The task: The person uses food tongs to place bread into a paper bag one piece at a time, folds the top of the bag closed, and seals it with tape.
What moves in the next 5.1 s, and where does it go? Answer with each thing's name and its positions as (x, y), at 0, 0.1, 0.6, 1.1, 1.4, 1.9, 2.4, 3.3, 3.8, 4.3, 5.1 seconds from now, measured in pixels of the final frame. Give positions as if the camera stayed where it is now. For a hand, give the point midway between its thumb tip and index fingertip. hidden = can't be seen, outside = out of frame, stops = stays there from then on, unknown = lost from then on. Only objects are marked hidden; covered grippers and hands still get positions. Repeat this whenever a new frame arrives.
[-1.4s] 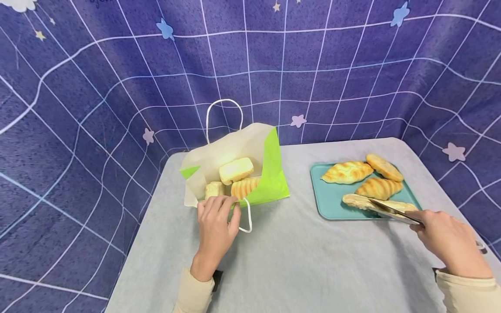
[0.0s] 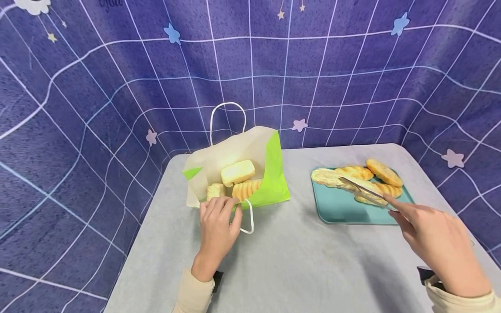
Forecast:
metal food tongs: (380, 199) (377, 196) (356, 179) (320, 170) (295, 168) (263, 161) (265, 158) (338, 158) (376, 182) (409, 202) (408, 205)
long ridged bread stick: (348, 183) (345, 178) (322, 157) (285, 145) (261, 146) (232, 145) (239, 181) stops
left hand: (234, 204) (234, 204) (234, 204) (233, 204) (233, 204) (232, 205) (232, 205) (237, 201) (240, 198) stops
right hand: (384, 206) (382, 203) (364, 188) (334, 178) (312, 172) (280, 165) (273, 159) (341, 165) (374, 187) (404, 204) (409, 210)

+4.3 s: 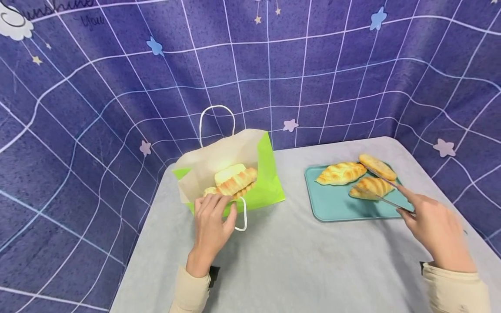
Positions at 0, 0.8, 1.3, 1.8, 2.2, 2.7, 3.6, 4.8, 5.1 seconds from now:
metal food tongs: (395, 196) (397, 199) (396, 196) (393, 199) (388, 197) (377, 192) (332, 176) (260, 173) (303, 160)
striped croissant: (372, 188) (372, 188) (372, 188) (374, 187) (363, 180) (347, 171) (296, 151) (217, 168) (217, 168)
right hand: (391, 198) (398, 204) (396, 202) (393, 205) (389, 204) (379, 200) (338, 186) (262, 176) (303, 166)

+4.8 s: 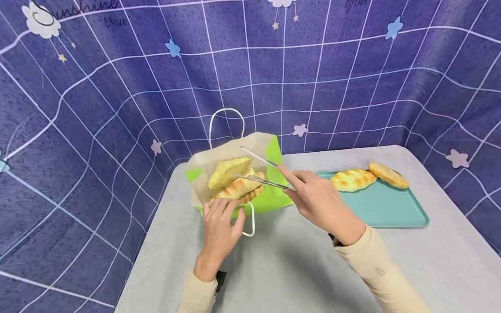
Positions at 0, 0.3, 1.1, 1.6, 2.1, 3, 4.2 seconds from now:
metal food tongs: (276, 176) (321, 163) (397, 180) (388, 203) (381, 200) (371, 194) (309, 161)
pointed braided bread: (352, 180) (352, 180) (352, 180) (352, 180) (352, 180) (340, 176) (268, 145)
right hand: (277, 178) (320, 169) (400, 195) (391, 217) unknown

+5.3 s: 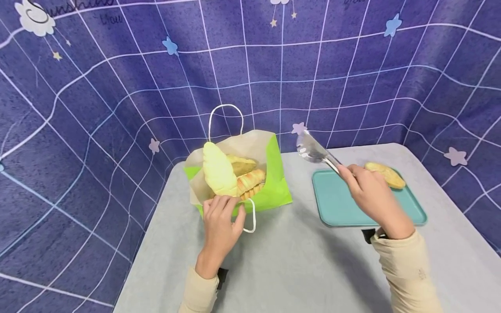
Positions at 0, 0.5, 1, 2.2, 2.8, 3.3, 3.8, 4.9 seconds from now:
metal food tongs: (328, 159) (392, 187) (408, 194) (406, 186) (403, 187) (358, 167) (283, 162) (315, 170)
flat oval bread: (386, 176) (386, 176) (386, 176) (385, 173) (379, 172) (317, 142) (238, 143) (250, 170)
left hand: (237, 203) (239, 206) (239, 207) (241, 211) (239, 211) (238, 212) stops
right hand: (337, 175) (391, 196) (411, 203) (407, 198) (403, 195) (359, 177) (286, 170) (316, 179)

